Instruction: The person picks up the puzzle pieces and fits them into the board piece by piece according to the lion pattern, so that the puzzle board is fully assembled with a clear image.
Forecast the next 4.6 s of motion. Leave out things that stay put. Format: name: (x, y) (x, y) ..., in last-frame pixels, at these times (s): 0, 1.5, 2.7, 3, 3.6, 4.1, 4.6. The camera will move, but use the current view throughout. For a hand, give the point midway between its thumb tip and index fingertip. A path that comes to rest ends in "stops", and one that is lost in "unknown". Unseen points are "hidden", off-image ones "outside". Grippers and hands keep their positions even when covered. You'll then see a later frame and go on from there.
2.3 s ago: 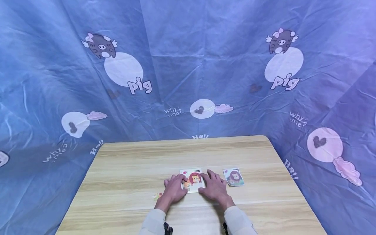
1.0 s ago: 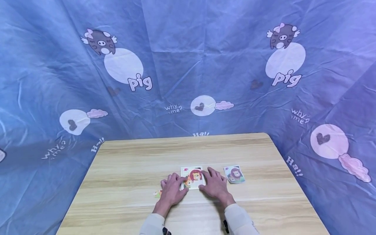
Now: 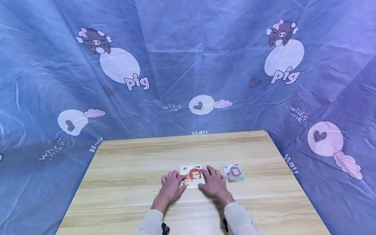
left hand: (190, 183) (190, 186) (191, 185) (192, 185) (191, 184) (189, 184) (181, 186)

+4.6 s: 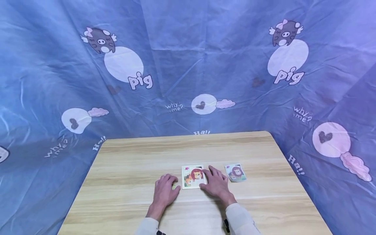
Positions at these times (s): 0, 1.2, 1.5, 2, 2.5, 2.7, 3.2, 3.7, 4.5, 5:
yellow-green puzzle piece with red spot: (159, 192) (159, 192) (159, 191) (158, 191) (162, 191) (165, 189) (182, 183) (187, 182) (192, 182) (193, 182)
left hand: (181, 185) (164, 193) (161, 193) (161, 195) (162, 193) (166, 190) (181, 184) (188, 183) (193, 184) (194, 182)

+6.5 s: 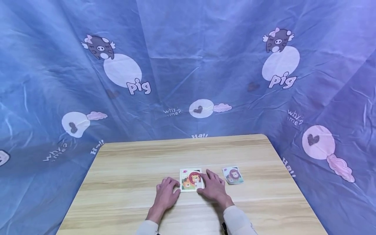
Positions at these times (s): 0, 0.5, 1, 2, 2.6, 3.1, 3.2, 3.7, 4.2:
green puzzle piece with red tab: (171, 192) (171, 192) (169, 192) (170, 191) (176, 189) (184, 187) (187, 186) (192, 184) (197, 184)
left hand: (183, 190) (178, 194) (173, 193) (171, 194) (176, 190) (186, 189) (188, 188) (193, 186) (199, 186)

